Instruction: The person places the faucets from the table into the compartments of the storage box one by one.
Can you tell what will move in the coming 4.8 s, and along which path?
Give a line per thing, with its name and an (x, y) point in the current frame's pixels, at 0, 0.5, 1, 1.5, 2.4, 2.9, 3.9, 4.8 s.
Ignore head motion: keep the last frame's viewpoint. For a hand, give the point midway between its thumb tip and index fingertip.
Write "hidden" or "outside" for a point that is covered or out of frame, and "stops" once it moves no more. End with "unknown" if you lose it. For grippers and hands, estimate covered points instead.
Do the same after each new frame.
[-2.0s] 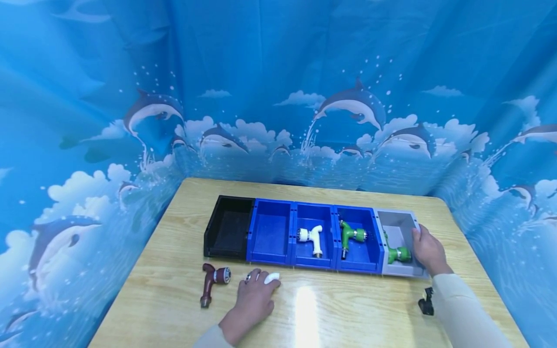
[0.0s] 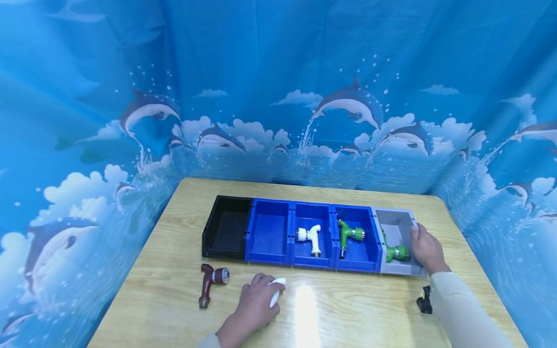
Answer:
white plastic faucet: (275, 288) (278, 286) (277, 282) (273, 274) (267, 264) (268, 260) (270, 242) (276, 237)
left hand: (280, 298) (284, 295) (282, 288) (279, 279) (274, 268) (275, 263) (276, 246) (283, 241)

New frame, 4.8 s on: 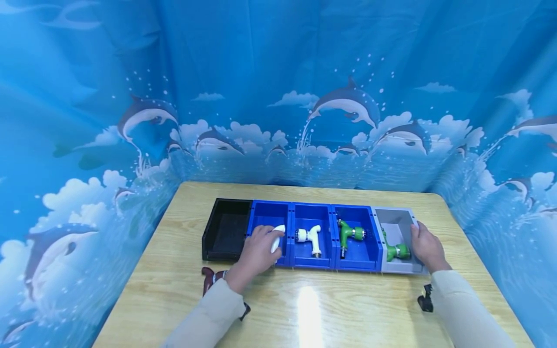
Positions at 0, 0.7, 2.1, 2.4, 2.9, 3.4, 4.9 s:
white plastic faucet: (275, 238) (278, 234) (276, 219) (276, 217) (276, 218) (275, 220) (274, 230)
left hand: (282, 242) (284, 238) (283, 225) (282, 223) (282, 225) (282, 226) (281, 239)

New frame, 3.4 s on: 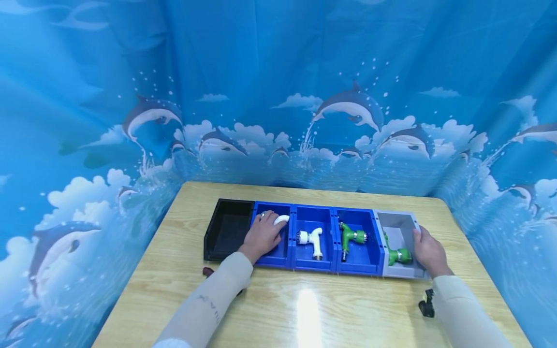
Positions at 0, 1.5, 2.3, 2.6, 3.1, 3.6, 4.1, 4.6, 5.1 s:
white plastic faucet: (278, 221) (276, 231) (277, 232) (276, 232) (277, 231) (273, 237) stops
left hand: (284, 228) (282, 241) (282, 242) (282, 242) (283, 239) (282, 235) (274, 236) (269, 242) (260, 249)

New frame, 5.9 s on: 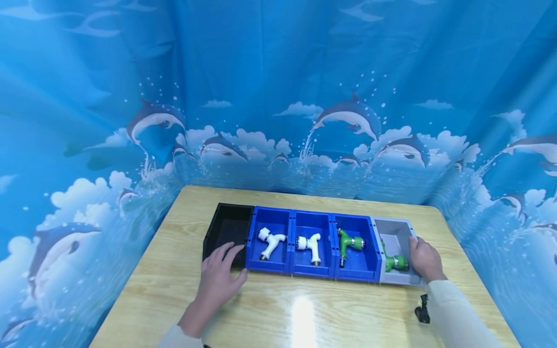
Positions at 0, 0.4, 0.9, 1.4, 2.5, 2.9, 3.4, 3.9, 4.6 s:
left hand: (244, 259) (236, 266) (232, 279) (231, 283) (223, 284) (222, 284) (221, 282) (214, 283) (213, 285)

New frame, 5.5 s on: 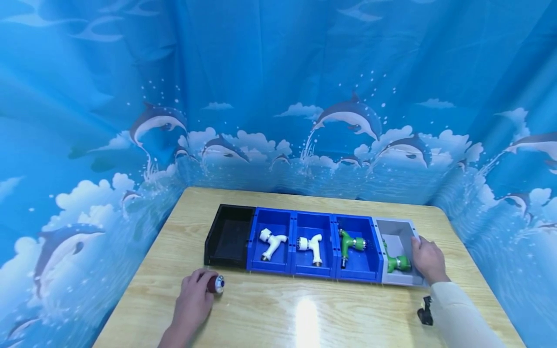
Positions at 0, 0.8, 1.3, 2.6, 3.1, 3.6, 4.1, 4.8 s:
dark red faucet: (213, 284) (209, 252) (217, 235) (227, 226) (230, 226) (233, 229) (237, 236) (238, 237)
left hand: (211, 284) (207, 252) (216, 234) (224, 225) (228, 225) (231, 229) (235, 235) (235, 236)

